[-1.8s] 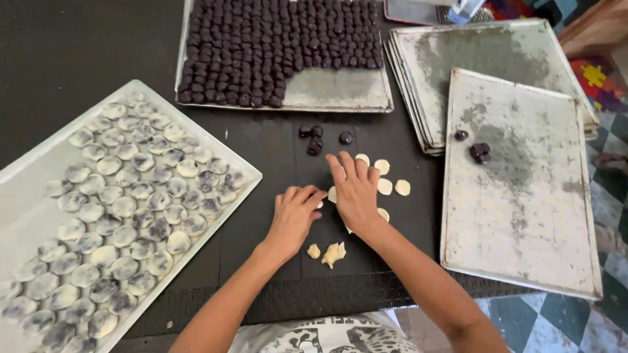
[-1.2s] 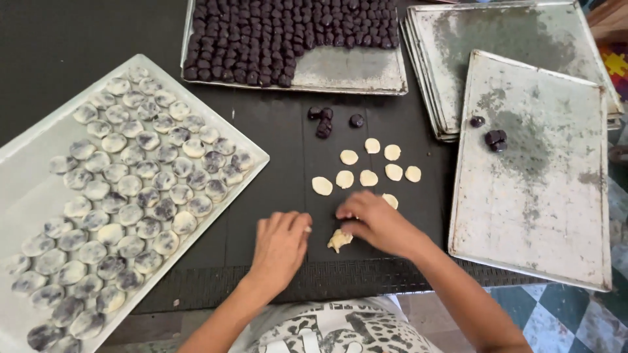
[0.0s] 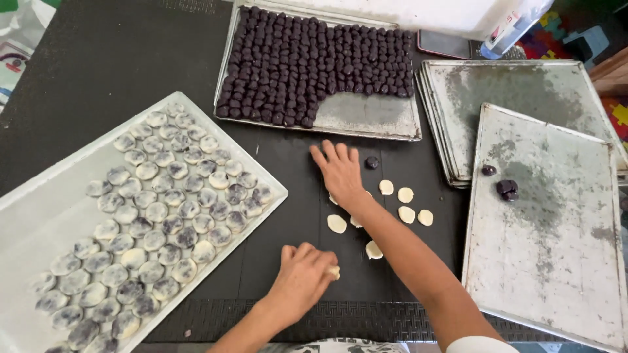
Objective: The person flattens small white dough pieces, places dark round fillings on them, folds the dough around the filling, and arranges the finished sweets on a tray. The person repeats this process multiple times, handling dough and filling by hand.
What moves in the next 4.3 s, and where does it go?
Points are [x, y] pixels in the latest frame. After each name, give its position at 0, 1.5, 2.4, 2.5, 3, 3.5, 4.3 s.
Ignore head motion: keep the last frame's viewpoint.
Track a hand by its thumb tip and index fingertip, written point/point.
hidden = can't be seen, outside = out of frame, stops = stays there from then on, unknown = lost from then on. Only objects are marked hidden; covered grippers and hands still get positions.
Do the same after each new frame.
ragged white dough piece: [334, 272] [297, 225] [310, 232] stops
small white dough piece: hidden hidden [292, 247] [290, 247] [272, 249] [295, 250] [328, 252]
left hand: [333, 273]/[332, 268] [289, 225]/[290, 213] [290, 252]/[292, 245] [288, 252]/[291, 247] [272, 255]/[272, 252] [339, 255]/[341, 255] [311, 180]/[322, 158]
right hand: [329, 161]/[315, 148] [303, 191]/[305, 187] [303, 217]/[296, 206] [293, 197]/[287, 184] [301, 271]/[305, 251] [355, 240]/[358, 240] [338, 185]/[347, 173]

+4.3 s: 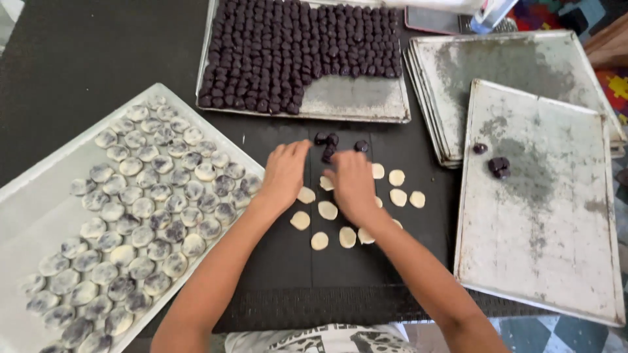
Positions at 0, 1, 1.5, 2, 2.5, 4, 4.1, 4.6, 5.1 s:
clump of dark filling balls: [328, 144] [369, 181] [310, 189] hidden hidden hidden hidden hidden hidden
clump of dark filling balls: [498, 167] [498, 167] [498, 167] [498, 167] [498, 167] [483, 149] [475, 151] [431, 196] [439, 185]
left hand: [299, 169]/[308, 145] [328, 171]/[333, 157] [321, 196]/[309, 183] [315, 195]/[312, 190] [288, 112]/[285, 97] [349, 113]/[355, 112] [384, 144]/[394, 135] [418, 180]/[418, 174] [429, 202]/[424, 192]
right hand: [326, 173]/[335, 159] [372, 191]/[370, 176] [317, 191]/[316, 182] [331, 206]/[330, 206] [359, 141]/[367, 140] [482, 155]/[482, 141] [472, 154]/[472, 142] [428, 199]/[432, 189] [447, 186]/[450, 183]

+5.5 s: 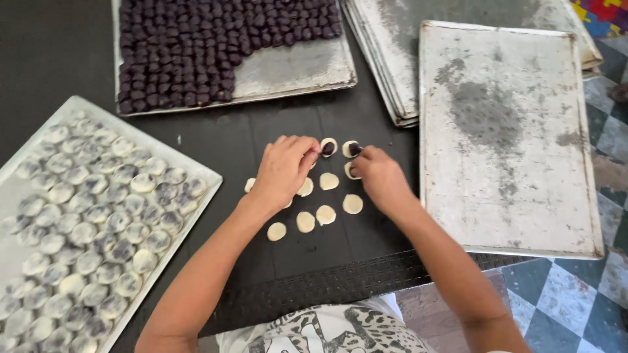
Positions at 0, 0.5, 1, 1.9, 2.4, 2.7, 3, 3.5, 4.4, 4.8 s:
dark purple filling ball: hidden hidden hidden hidden hidden hidden [267, 96] [298, 189] stops
left hand: [315, 155]/[317, 154] [267, 175]/[268, 171] [211, 114]/[201, 101] [195, 92]/[189, 88] [177, 79]/[174, 73] [179, 72]/[181, 65] [205, 103]/[207, 97] [206, 97]/[211, 91] [198, 77]/[196, 64] [212, 85]/[210, 65]
right hand: [352, 169]/[355, 168] [360, 209]/[356, 193] [288, 106]/[284, 98] [202, 103]/[202, 69] [222, 81]/[213, 74] [215, 94]/[208, 74] [248, 80]/[247, 74] [244, 101]/[248, 92] [248, 82]/[241, 73] [241, 131]/[247, 130]

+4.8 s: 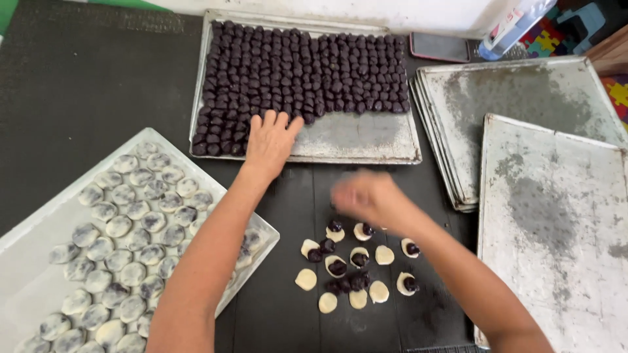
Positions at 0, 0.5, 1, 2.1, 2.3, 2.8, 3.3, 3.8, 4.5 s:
dark purple filling ball: hidden hidden hidden hidden hidden hidden hidden [394, 252] [500, 230]
left hand: [291, 139]/[297, 124] [287, 122]/[289, 119] [294, 150]/[298, 143] [315, 286]/[313, 280] [342, 306]/[349, 294] [371, 288]/[372, 274] [349, 292]/[349, 278] [327, 285]/[328, 271] [317, 264]/[314, 250]
right hand: [334, 203]/[336, 201] [297, 111]/[295, 105] [306, 130]/[314, 117] [389, 264]/[383, 260] [399, 259]/[388, 244] [405, 268]/[395, 262] [364, 286]/[355, 270] [404, 277]/[404, 266] [328, 252]/[328, 240]

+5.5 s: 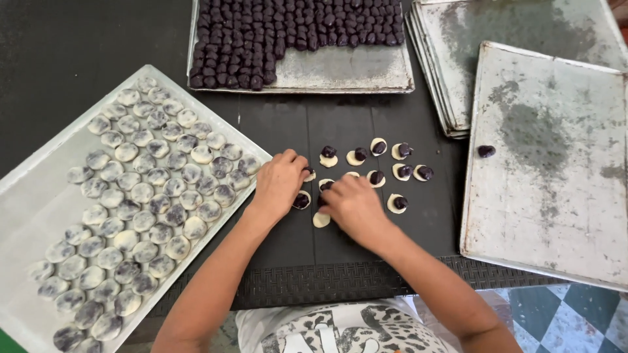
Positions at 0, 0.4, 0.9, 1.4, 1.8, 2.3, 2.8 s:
left hand: [308, 172]/[303, 169] [281, 167]/[293, 171] [343, 198]/[343, 180] [333, 191]/[331, 182] [341, 204]/[344, 192] [483, 180]/[495, 157] [390, 141]/[395, 138]
right hand: [319, 209]/[326, 199] [312, 226]/[314, 220] [356, 178]/[354, 166] [343, 192]/[351, 185] [355, 180]/[356, 171] [467, 157]/[451, 152] [475, 136]/[467, 137]

